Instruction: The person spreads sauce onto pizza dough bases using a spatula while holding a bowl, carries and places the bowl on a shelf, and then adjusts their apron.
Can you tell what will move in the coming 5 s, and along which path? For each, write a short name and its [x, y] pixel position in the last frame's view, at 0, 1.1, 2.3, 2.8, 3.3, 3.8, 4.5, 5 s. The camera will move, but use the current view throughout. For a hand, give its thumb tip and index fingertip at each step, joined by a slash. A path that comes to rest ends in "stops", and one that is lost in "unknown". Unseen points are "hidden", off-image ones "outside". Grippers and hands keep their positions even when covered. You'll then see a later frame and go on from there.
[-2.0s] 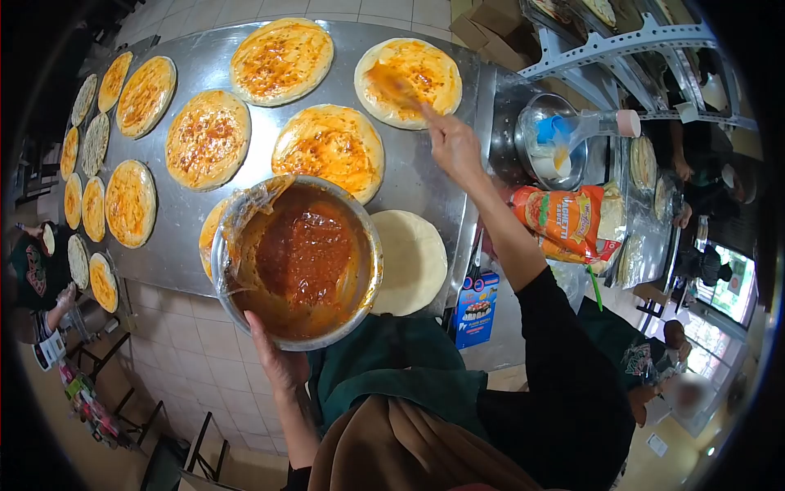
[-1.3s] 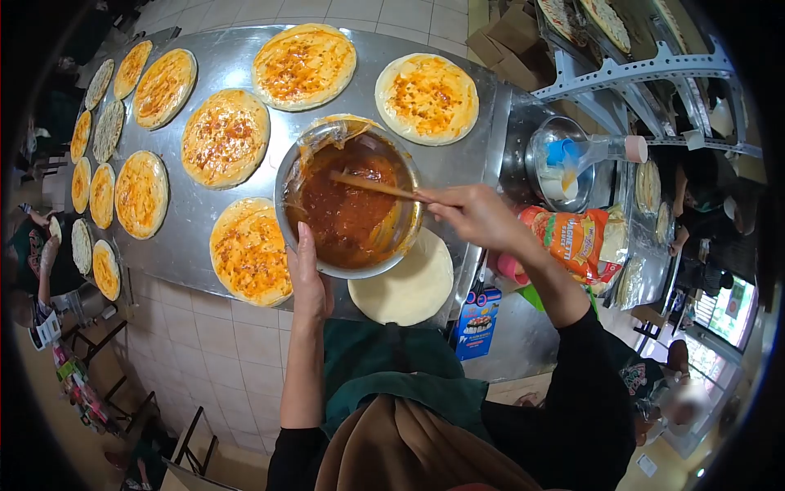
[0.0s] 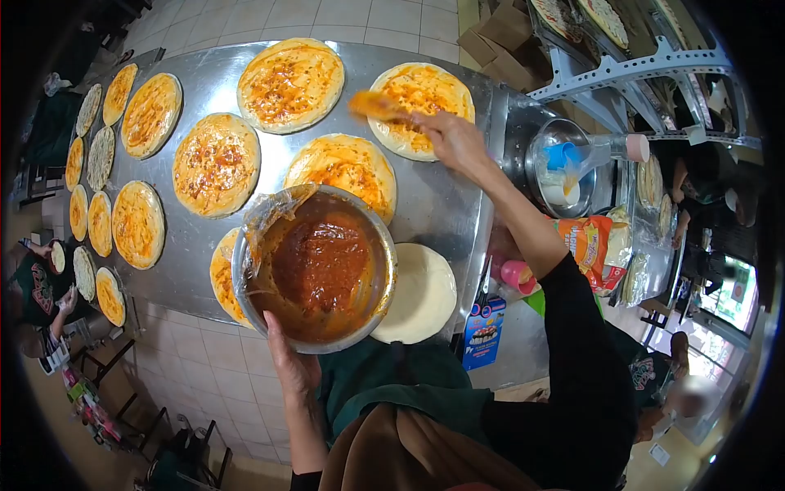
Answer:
steel bowl of red sauce: hidden [317, 280] [381, 223] [354, 232] [337, 261] [334, 274] [326, 294] [318, 304]
spatula with purple handle: [408, 118] [484, 87] [443, 224] [492, 142] [471, 145] [498, 173] [454, 153] [452, 172]
right hand: [433, 125]/[424, 114] [496, 107]/[485, 83] [473, 243]/[454, 221] [502, 162]/[498, 143] [490, 163]/[480, 143] [504, 190]/[501, 171] [473, 173]/[458, 148] [473, 188]/[452, 167]

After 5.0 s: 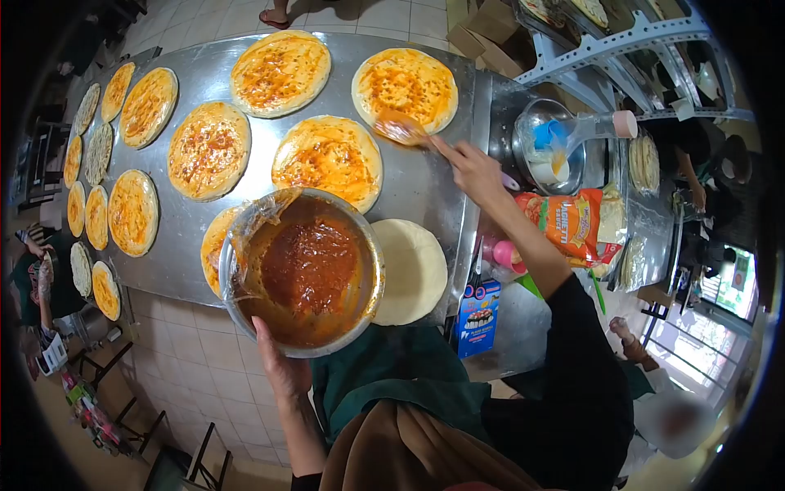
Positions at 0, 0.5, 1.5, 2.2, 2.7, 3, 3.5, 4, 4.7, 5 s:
steel bowl of red sauce: [302, 273] hidden hidden [292, 301] [312, 373] [327, 364] [279, 365] [268, 381] [261, 386] [262, 386]
spatula with purple handle: [435, 146] [418, 119] [407, 103] [391, 310] [356, 398] [369, 407] [409, 327] [406, 314] [406, 293] [415, 310]
right hand: [458, 161]/[435, 140] [443, 134]/[419, 114] [422, 112]/[409, 100] [450, 318]/[407, 307] [371, 409]/[363, 402] [387, 418]/[374, 413] [418, 342]/[415, 326] [415, 332]/[410, 315] [409, 308]/[406, 294] [420, 329]/[419, 314]

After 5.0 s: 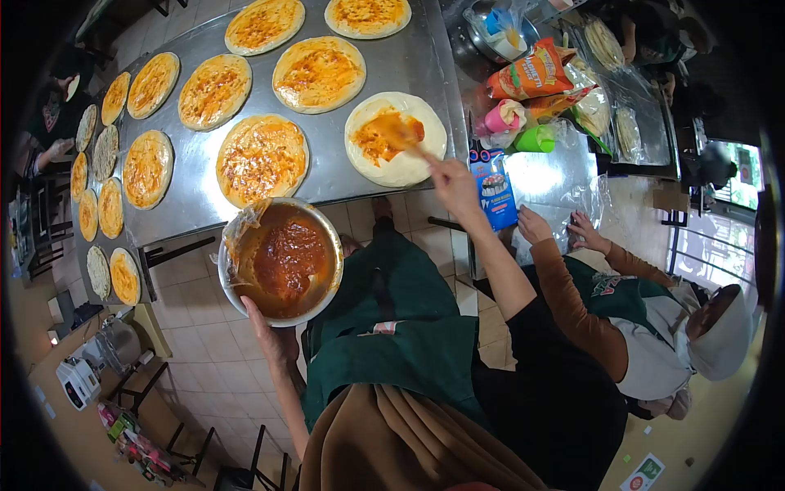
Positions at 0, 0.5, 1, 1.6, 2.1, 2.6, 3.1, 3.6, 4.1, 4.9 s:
steel bowl of red sauce: [281, 261] [283, 261] [275, 274] [273, 279] hidden hidden hidden [270, 225] [275, 206] [280, 202]
spatula with purple handle: [422, 152] [439, 187] [425, 206] [393, 176] [392, 152] [423, 128] [456, 124] [443, 140] [446, 139] [466, 165]
left hand: [242, 300]/[252, 277] [241, 298]/[251, 276] [237, 314]/[245, 291] [235, 320]/[245, 296] unknown
right hand: [432, 171]/[427, 156] [448, 204]/[446, 188] [434, 225]/[433, 207] [402, 185]/[399, 169] [407, 161]/[398, 148] [434, 141]/[420, 125] [466, 143]/[460, 125] [457, 154]/[450, 136] [456, 152]/[447, 135] [477, 181]/[472, 162]

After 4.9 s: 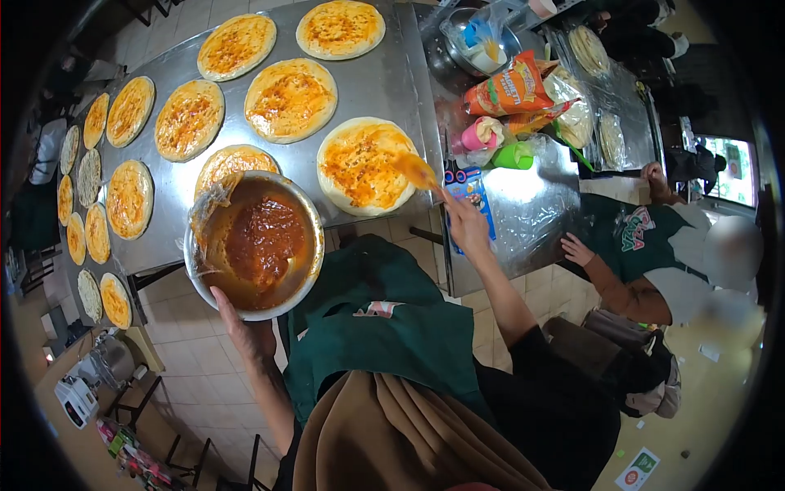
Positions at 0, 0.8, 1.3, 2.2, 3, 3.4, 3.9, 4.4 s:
steel bowl of red sauce: [254, 245] [257, 249] [245, 256] [216, 303] [205, 317] [207, 311] [211, 301] [216, 269]
spatula with purple handle: [439, 191] [436, 181] [413, 218] [366, 249] [349, 227] [349, 207] [361, 169] [416, 144]
left hand: [211, 292]/[221, 268] [214, 293]/[224, 272] [198, 297]/[211, 274] [176, 340]/[187, 315] [172, 356]/[181, 331] unknown
right hand: [451, 208]/[446, 189] [445, 197]/[442, 178] [428, 236]/[420, 215] [371, 265]/[371, 246] [353, 237]/[353, 222] [355, 218]/[350, 203] [368, 182]/[365, 168] [419, 163]/[411, 142]

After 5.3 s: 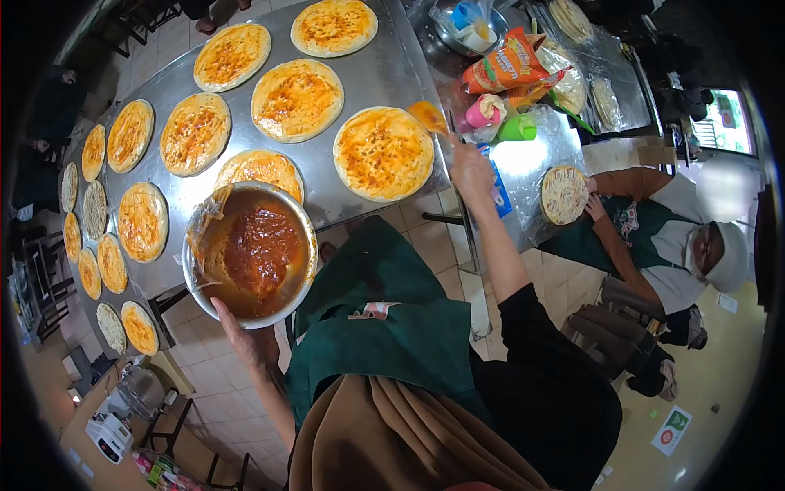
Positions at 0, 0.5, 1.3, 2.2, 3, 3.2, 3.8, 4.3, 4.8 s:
steel bowl of red sauce: [250, 254] [242, 285] [244, 317] [255, 296] [271, 244] [272, 241] [200, 311] [158, 388] [150, 396]
spatula with purple handle: [450, 137] [451, 202] [432, 216] [466, 212] [328, 251] [295, 244] [208, 280] [159, 368] [147, 379]
left hand: [211, 303]/[222, 280] [207, 332]/[216, 308] [215, 363]/[219, 335] [221, 344]/[230, 317] [234, 288]/[257, 257] [237, 287]/[255, 254] [203, 360]/[204, 325] [167, 422]/[163, 395] [163, 429]/[158, 403]
right hand: [455, 153]/[451, 135] [456, 217]/[453, 199] [437, 233]/[435, 216] [475, 229]/[466, 210] [369, 255]/[334, 241] [319, 250]/[276, 243] unknown

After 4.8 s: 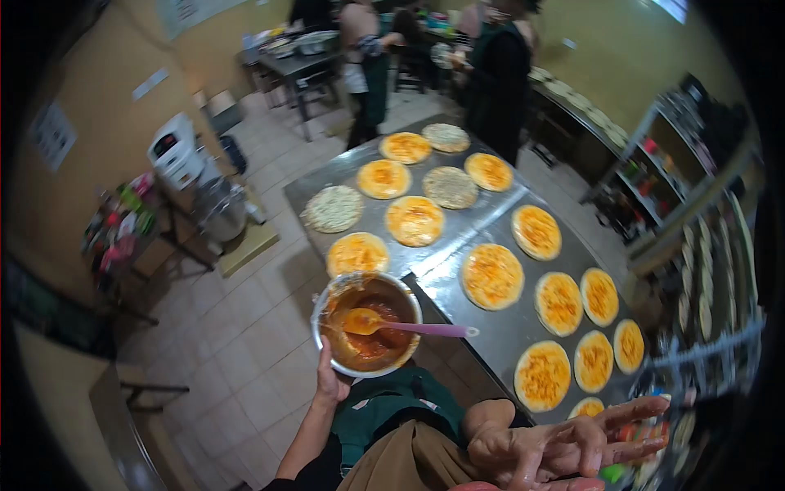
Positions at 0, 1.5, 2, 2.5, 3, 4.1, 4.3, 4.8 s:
steel bowl of red sauce: [367, 323] [188, 273] [197, 210] [217, 160] [248, 112] [282, 82] [292, 79] [313, 68]
spatula with purple handle: [401, 327] [209, 265] [216, 204] [235, 156] [264, 113] [291, 85] [301, 83] [325, 68]
left hand: [320, 337]/[346, 326] [161, 286]/[177, 282] [172, 217]/[187, 218] [193, 163]/[207, 167] [226, 109]/[239, 116] [267, 75]/[278, 83] [277, 73]/[287, 81] [297, 66]/[309, 69]
right hand: outside/[661, 446] [263, 147]/[249, 135] [269, 112]/[257, 112] [294, 108]/[288, 112] [299, 132]/[300, 134] [304, 121]/[308, 125] [317, 110]/[320, 115] [339, 95]/[338, 101]

